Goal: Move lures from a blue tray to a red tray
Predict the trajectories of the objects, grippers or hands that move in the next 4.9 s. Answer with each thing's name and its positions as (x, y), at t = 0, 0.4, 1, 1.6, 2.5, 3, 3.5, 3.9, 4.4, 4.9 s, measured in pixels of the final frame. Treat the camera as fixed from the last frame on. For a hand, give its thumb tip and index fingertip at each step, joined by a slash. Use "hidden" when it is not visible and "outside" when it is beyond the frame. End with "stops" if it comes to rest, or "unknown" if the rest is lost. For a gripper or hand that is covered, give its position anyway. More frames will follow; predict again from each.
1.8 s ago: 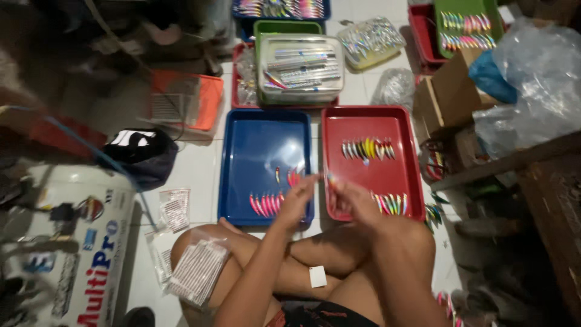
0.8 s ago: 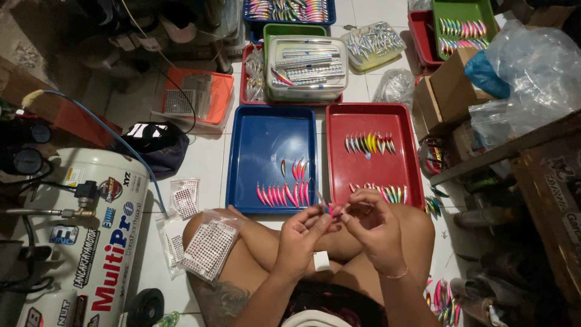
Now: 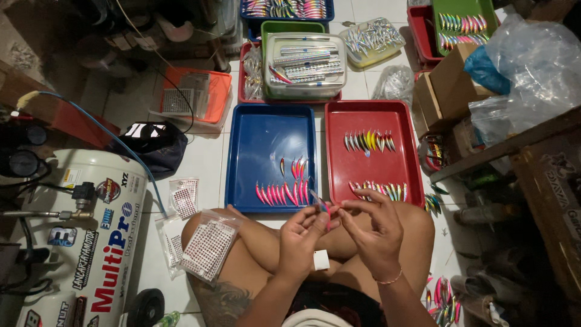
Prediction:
left hand: (326, 215)/(330, 207) (329, 218)/(331, 208) (334, 225)/(331, 211) (331, 225)/(329, 214) (329, 220)/(331, 211) (326, 217)/(328, 205) (326, 221)/(334, 209) stops
right hand: (341, 213)/(345, 203) (342, 212)/(343, 207) (335, 215)/(337, 210) (334, 215)/(336, 209) (350, 214)/(347, 209) (338, 215)/(340, 213) (341, 213)/(343, 208) (334, 214)/(335, 209) stops

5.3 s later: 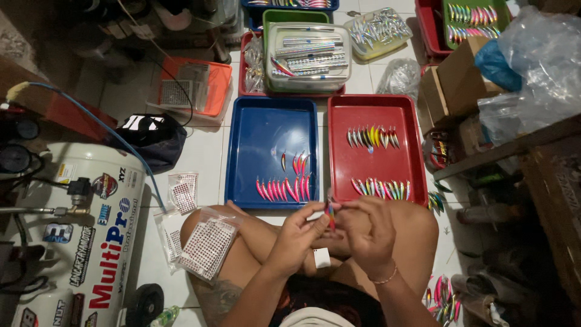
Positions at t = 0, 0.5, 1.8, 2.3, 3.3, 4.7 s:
pink and blue fishing lure: (330, 213) (305, 196) (293, 166) stops
red-headed silver fishing lure: (396, 138) (396, 138) (400, 143) (375, 136) (323, 213) (322, 220)
left hand: (328, 217)/(335, 208) (314, 192)/(309, 187) (293, 166)/(291, 166) (315, 160)/(315, 158) (326, 221)/(332, 209) (328, 229)/(329, 213)
right hand: (339, 215)/(343, 206) (316, 199)/(320, 196) (401, 151)/(405, 153) (373, 144)/(372, 144) (340, 217)/(349, 198) (330, 219)/(332, 212)

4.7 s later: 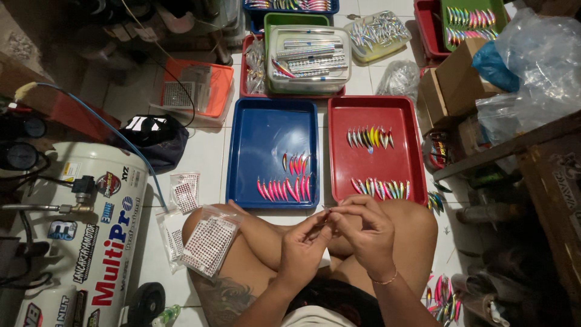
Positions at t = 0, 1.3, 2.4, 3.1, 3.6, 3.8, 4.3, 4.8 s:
left hand: (331, 226)/(332, 211) (336, 230)/(336, 214) (337, 232)/(342, 221) (331, 224)/(341, 210) (330, 224)/(327, 210) (327, 223)/(328, 212) (331, 228)/(339, 216) (332, 227)/(337, 209)
right hand: (333, 215)/(334, 209) (339, 218)/(342, 214) (342, 218)/(343, 211) (357, 213)/(352, 208) (344, 222)/(346, 219) (346, 220)/(347, 218) (335, 221)/(338, 211) (335, 221)/(339, 209)

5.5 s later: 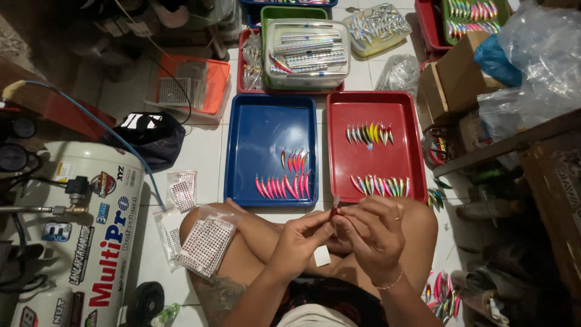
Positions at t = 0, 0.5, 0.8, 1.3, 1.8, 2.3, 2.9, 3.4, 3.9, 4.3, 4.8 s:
red-headed silver fishing lure: (333, 214) (331, 214) (300, 170) (272, 159) (277, 158) stops
small white sticker backing square: (321, 255) (321, 255) (321, 255) (321, 255) (321, 255) (319, 257) (317, 232) (320, 223) (322, 226) (321, 231) (321, 224)
left hand: (333, 226)/(341, 210) (327, 219)/(339, 205) (311, 172)/(306, 164) (272, 160)/(272, 161) (280, 159)/(279, 162) (284, 160)/(281, 157) (308, 213)/(310, 210) (316, 220)/(316, 215) (320, 227)/(322, 221) (320, 225)/(323, 220) (320, 219)/(322, 215)
right hand: (338, 216)/(344, 208) (370, 192)/(362, 198) (370, 149)/(385, 134) (326, 177)/(325, 172) (321, 183)/(320, 181) (323, 254)/(310, 236) (319, 232)/(311, 221) (329, 218)/(332, 205) (325, 224)/(327, 220) (331, 219)/(331, 218) (335, 216)/(337, 207)

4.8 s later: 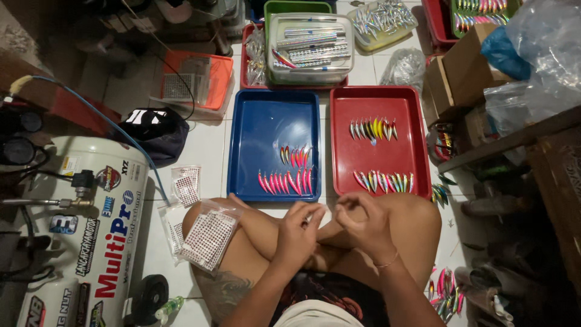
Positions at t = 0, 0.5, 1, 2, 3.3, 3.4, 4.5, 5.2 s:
red-headed silver fishing lure: (395, 131) (395, 131) (395, 131) (396, 126) (312, 217) (311, 220) (318, 220) (321, 223)
small white sticker backing square: (322, 216) (322, 214) (462, 219) hidden hidden hidden hidden hidden
left hand: (322, 212)/(324, 208) (324, 215)/(320, 206) (332, 251)/(332, 255) (345, 282)/(348, 268) (315, 220)/(318, 210) (316, 222)/(319, 212) (323, 225)/(325, 213) (324, 229)/(323, 216)
right hand: (337, 209)/(339, 199) (330, 206)/(339, 186) (470, 224)/(485, 217) (397, 134)/(406, 123) (327, 221)/(324, 217) (328, 223)/(326, 217) (335, 219)/(336, 215) (327, 221)/(329, 217)

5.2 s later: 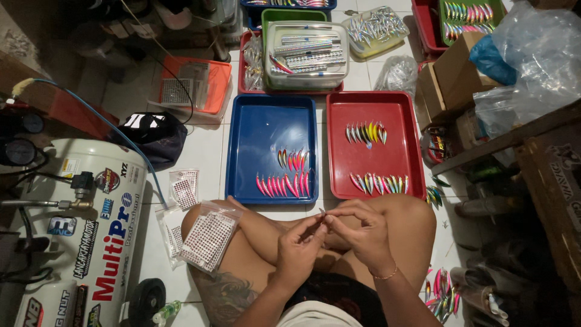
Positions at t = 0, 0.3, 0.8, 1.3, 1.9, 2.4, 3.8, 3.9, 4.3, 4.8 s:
left hand: (324, 227)/(323, 215) (326, 229)/(326, 217) (326, 231)/(328, 217) (324, 223)/(330, 211) (325, 225)/(324, 213) (323, 224)/(326, 211) (325, 229)/(328, 213) (325, 228)/(329, 213) (326, 226)/(333, 209) (324, 225)/(335, 212)
right hand: (327, 218)/(329, 214) (329, 221)/(331, 211) (331, 219)/(331, 215) (346, 219)/(343, 213) (337, 221)/(339, 218) (339, 220)/(343, 217) (330, 219)/(335, 211) (332, 219)/(335, 210) (334, 218)/(336, 210) (340, 202)/(333, 195)

